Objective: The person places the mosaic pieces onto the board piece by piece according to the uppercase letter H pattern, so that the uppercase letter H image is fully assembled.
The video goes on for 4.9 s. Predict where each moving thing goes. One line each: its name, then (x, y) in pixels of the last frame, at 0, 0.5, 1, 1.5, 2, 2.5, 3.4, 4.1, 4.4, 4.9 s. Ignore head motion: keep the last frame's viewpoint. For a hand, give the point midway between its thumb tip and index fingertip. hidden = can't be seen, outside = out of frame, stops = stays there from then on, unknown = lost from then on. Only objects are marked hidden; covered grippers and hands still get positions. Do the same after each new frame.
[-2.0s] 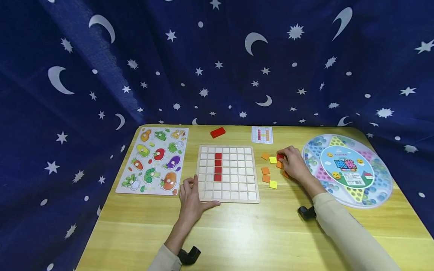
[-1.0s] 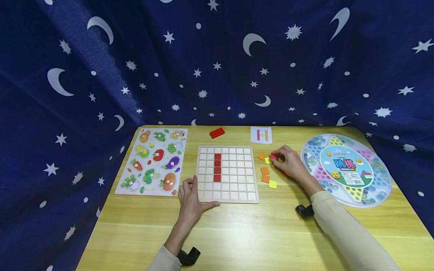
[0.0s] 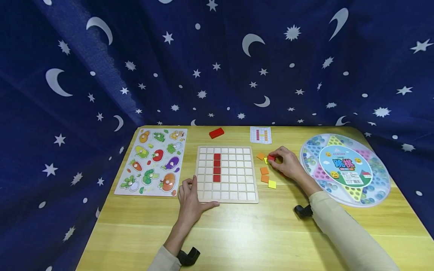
red square mosaic tile: (271, 158) (269, 158) (250, 164) (225, 178) (217, 184) stops
right hand: (275, 159) (273, 160) (253, 167) (227, 180) (220, 187) (219, 188) (218, 191) (218, 190) (220, 190) (241, 179)

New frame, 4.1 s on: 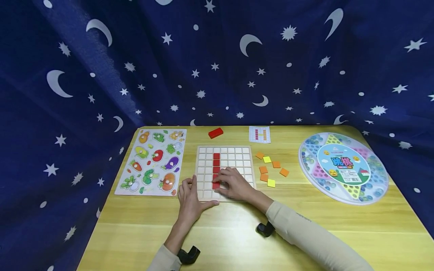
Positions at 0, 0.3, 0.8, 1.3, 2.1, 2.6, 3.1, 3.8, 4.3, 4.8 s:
yellow square mosaic tile: (267, 160) (267, 160) (267, 160) (266, 160) (267, 159) (268, 158) (268, 157) (264, 158) (237, 164) (224, 169)
right hand: (218, 189) (220, 189) (241, 178) (268, 160) (272, 161) (272, 159) (272, 159) (268, 159) (242, 166) (228, 172)

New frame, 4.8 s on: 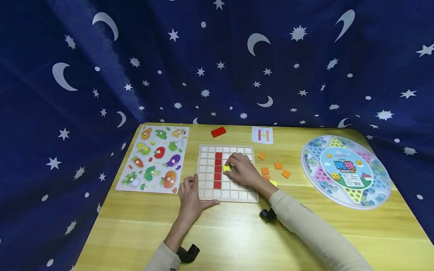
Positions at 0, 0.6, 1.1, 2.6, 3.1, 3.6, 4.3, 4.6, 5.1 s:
yellow square mosaic tile: (273, 183) (273, 183) (273, 183) (273, 184) (273, 184) (273, 183) (273, 184) (273, 183) (261, 175)
right hand: (230, 171) (230, 172) (229, 173) (278, 187) (281, 187) (281, 187) (280, 188) (281, 187) (268, 179)

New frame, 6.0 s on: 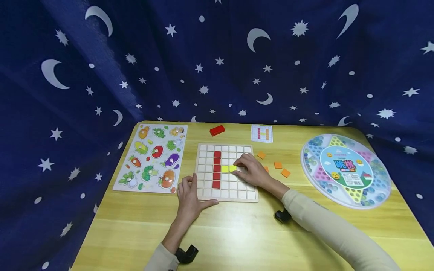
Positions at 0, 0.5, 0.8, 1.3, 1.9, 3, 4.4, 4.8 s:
right hand: (238, 171) (238, 172) (238, 172) (238, 172) (238, 173) (269, 173) stops

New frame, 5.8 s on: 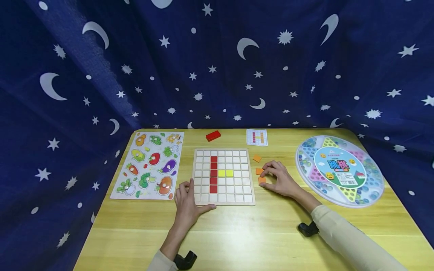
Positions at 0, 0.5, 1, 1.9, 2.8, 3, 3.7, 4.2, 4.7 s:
orange square mosaic tile: (262, 180) (262, 180) (257, 177) (236, 160) stops
right hand: (267, 184) (267, 183) (261, 180) (239, 162) (240, 161) (240, 161) (240, 162) (247, 167) (261, 175)

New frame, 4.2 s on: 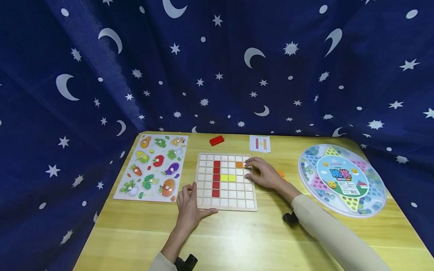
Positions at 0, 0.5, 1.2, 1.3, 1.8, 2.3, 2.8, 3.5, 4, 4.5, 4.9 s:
orange square mosaic tile: hidden (262, 177) (262, 177) (262, 177) (262, 177) (262, 177) (262, 177) (256, 173) (248, 170) (240, 170) (240, 170)
right hand: (250, 172) (264, 181) (267, 181) (267, 181) (267, 180) (267, 179) (267, 179) (261, 176) (252, 171) (246, 172) (245, 173)

